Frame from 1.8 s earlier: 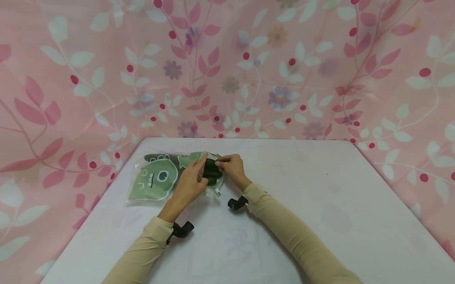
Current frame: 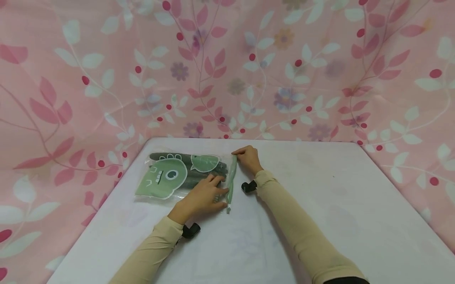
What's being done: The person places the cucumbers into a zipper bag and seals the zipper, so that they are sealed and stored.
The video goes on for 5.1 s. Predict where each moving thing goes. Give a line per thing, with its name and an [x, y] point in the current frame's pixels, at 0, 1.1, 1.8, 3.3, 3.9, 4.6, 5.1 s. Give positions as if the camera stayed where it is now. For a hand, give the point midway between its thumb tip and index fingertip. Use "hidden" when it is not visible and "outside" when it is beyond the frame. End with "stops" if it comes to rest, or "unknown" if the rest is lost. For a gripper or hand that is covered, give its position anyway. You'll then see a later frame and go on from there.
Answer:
left hand: [227, 199] [222, 209] stops
right hand: [233, 154] [233, 198] [229, 205] [229, 193] [231, 184] [230, 175] [231, 168]

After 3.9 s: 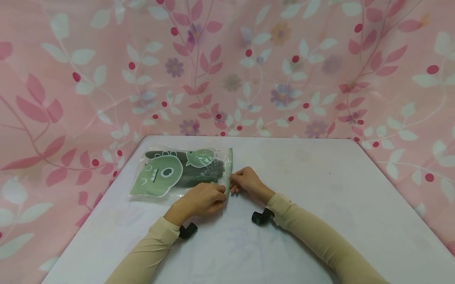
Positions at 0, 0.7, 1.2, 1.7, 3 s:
right hand: [227, 182] [227, 174] [228, 166] [229, 162] [231, 154]

